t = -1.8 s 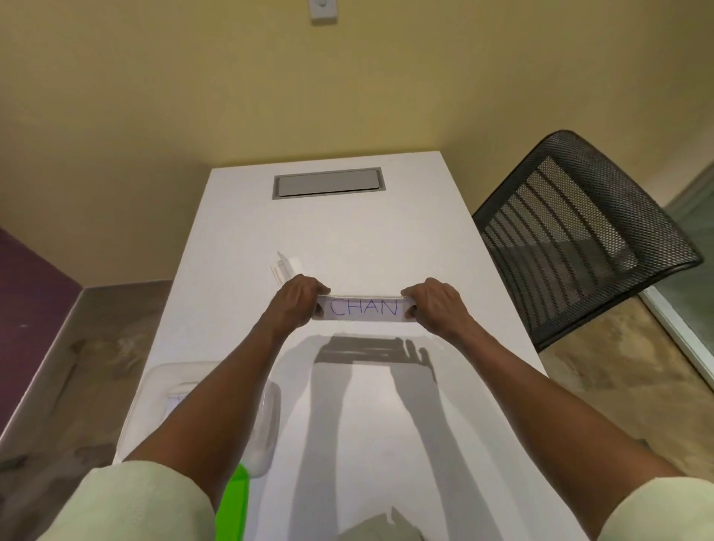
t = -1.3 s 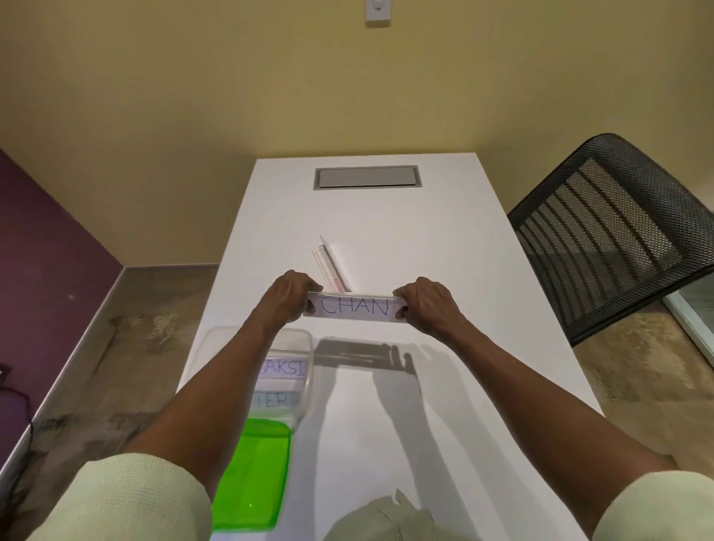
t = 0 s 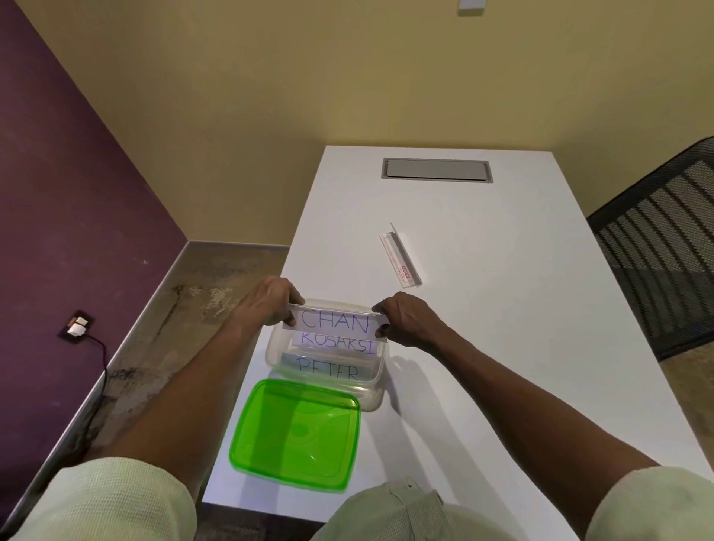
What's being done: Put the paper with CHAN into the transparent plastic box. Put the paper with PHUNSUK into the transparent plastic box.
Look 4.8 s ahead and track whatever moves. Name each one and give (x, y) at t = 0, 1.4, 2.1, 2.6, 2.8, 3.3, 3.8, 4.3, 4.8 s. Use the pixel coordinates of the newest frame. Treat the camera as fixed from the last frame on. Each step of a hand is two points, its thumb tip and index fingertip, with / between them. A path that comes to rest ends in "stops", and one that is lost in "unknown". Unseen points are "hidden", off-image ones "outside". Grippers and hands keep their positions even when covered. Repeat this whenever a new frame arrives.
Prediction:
paper name card marked CHAN: (336, 321) (329, 361) (328, 367) (327, 367) (335, 371) stops
left hand: (292, 326)/(298, 302) (287, 334)/(295, 335) (287, 342)/(294, 343) (287, 344)/(295, 343) (296, 347)/(303, 332) (342, 317)/(335, 310) (376, 300)/(370, 297) (377, 274)/(381, 285) (388, 246)/(387, 257)
right hand: (380, 332)/(383, 319) (365, 351)/(366, 343) (361, 347)/(362, 353) (361, 354)/(360, 350) (351, 348)/(359, 339) (383, 317)/(397, 329) (444, 311)/(456, 322) (467, 295)/(473, 307) (457, 284)/(464, 289)

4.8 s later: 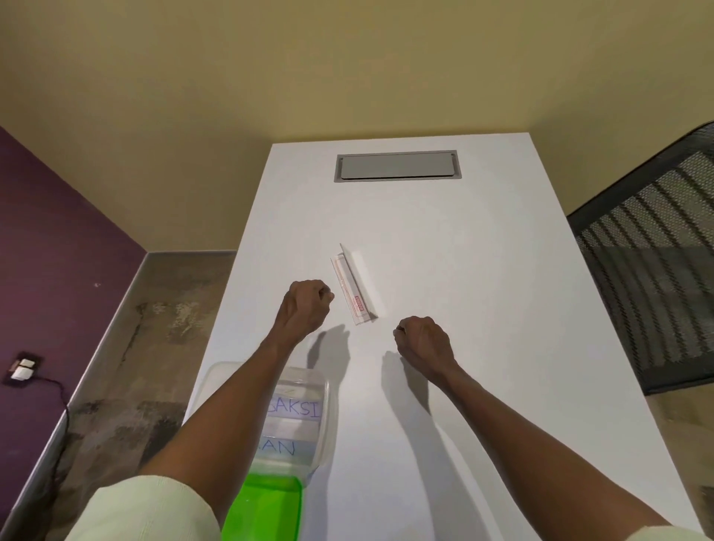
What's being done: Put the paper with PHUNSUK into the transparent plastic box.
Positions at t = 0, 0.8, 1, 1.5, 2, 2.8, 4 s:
paper name card marked PHUNSUK: (351, 287) (351, 287) (355, 290) (355, 288) (357, 287) (365, 275) (457, 312)
left hand: (324, 292)/(324, 305) (342, 246)/(345, 241) (339, 243)/(338, 244) (344, 244)/(338, 250) (346, 244)/(345, 237) (327, 241)/(329, 240) (403, 320)/(402, 314)
right hand: (408, 334)/(414, 344) (389, 325)/(393, 323) (383, 319)/(385, 319) (376, 313)/(374, 316) (376, 311)/(372, 314) (388, 309)/(383, 316) (524, 327)/(519, 327)

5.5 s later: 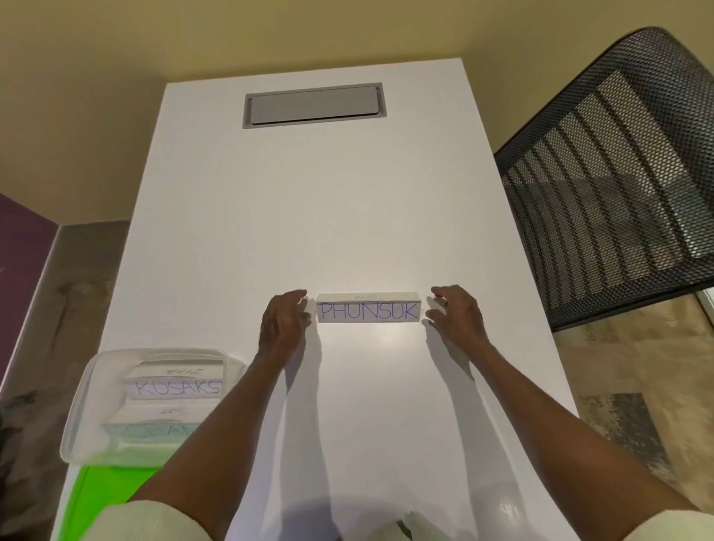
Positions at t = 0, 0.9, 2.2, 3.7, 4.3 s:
paper name card marked PHUNSUK: (368, 309) (369, 308) (331, 307) (129, 391) (156, 393)
left hand: (304, 312)/(305, 294) (317, 306)/(319, 297) (247, 294)/(269, 278) (49, 384)/(72, 364) (84, 385)/(106, 373)
right hand: (433, 313)/(433, 294) (420, 309)/(412, 297) (399, 304)/(393, 297) (195, 387)/(201, 386) (214, 382)/(219, 379)

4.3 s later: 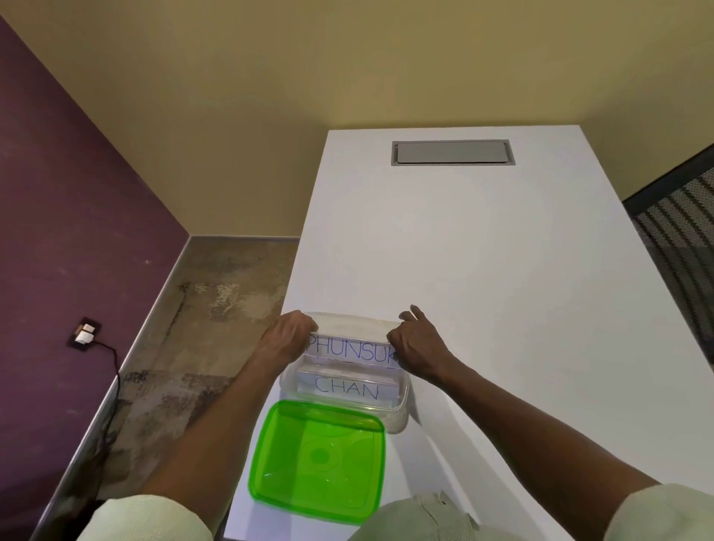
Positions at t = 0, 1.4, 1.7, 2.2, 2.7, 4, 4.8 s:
paper name card marked CHAN: (347, 388) (347, 388) (347, 388) (347, 388) (347, 388) (459, 342) (493, 333)
paper name card marked PHUNSUK: (353, 349) (355, 353) (352, 353) (354, 357) (354, 357) (465, 311) (494, 305)
transparent plastic box: (347, 370) (347, 370) (347, 370) (347, 370) (348, 370) (463, 318) (497, 316)
left hand: (301, 332)/(311, 328) (308, 333)/(315, 336) (306, 332)/(310, 336) (276, 330)/(282, 335) (282, 347)/(287, 365) (392, 305)/(400, 310) (432, 303)/(438, 307)
right hand: (405, 346)/(405, 346) (401, 340)/(400, 347) (399, 346)/(403, 351) (410, 342)/(416, 342) (406, 375)/(416, 383) (536, 324)/(544, 341) (564, 320)/(577, 329)

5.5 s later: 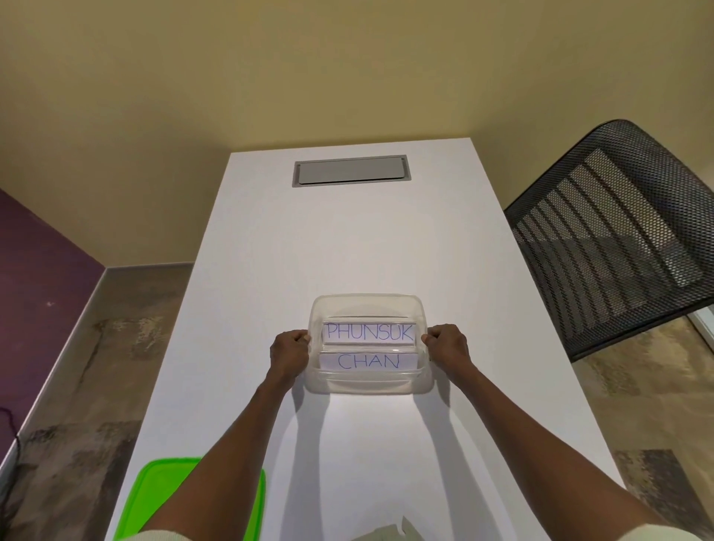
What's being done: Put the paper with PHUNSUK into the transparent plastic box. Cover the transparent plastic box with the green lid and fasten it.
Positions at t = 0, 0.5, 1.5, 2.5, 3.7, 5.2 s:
green plastic lid: (190, 510) (190, 510) (190, 510) (201, 519) (318, 353) (353, 297)
left hand: (304, 339)/(314, 346) (289, 340)/(293, 340) (156, 467)/(142, 452) (156, 498)/(145, 491) (234, 328)/(209, 310) (270, 306)/(290, 302)
right hand: (428, 340)/(432, 355) (423, 328)/(432, 323) (273, 446)/(278, 444) (254, 505)/(263, 511) (384, 354)/(389, 331) (461, 278)/(446, 291)

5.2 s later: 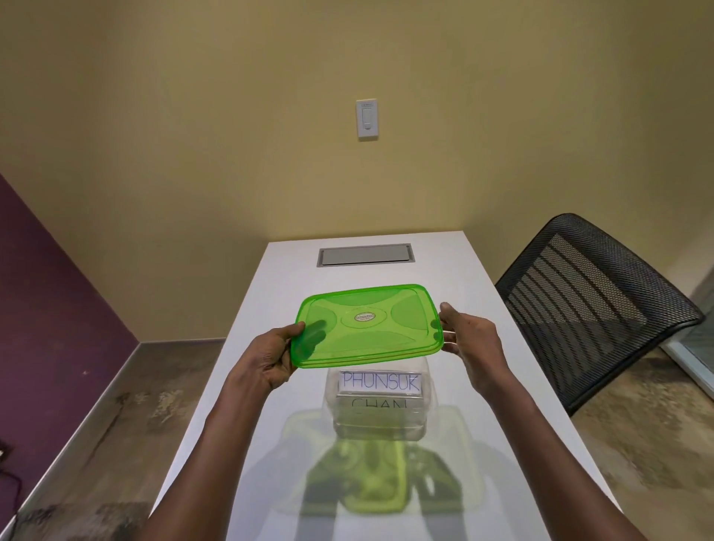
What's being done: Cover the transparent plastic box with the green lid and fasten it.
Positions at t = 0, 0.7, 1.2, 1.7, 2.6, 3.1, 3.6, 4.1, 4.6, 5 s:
green plastic lid: (366, 325) (378, 351) (379, 371) (378, 373) stops
left hand: (307, 328)/(320, 328) (325, 356)/(327, 351) (326, 383)/(333, 373) (327, 382)/(333, 375) (334, 398)/(336, 402) (333, 399)/(330, 403) (333, 402)/(330, 404) (333, 400)/(327, 410) (335, 402)/(332, 409) (333, 408)/(335, 411)
right hand: (442, 307)/(434, 320) (423, 360)/(435, 349) (420, 381)/(431, 385) (418, 379)/(427, 382) (420, 406)/(431, 405) (423, 407)/(437, 402) (421, 405)/(436, 398) (421, 404)/(434, 398) (359, 411)/(352, 405) (341, 427)/(339, 421)

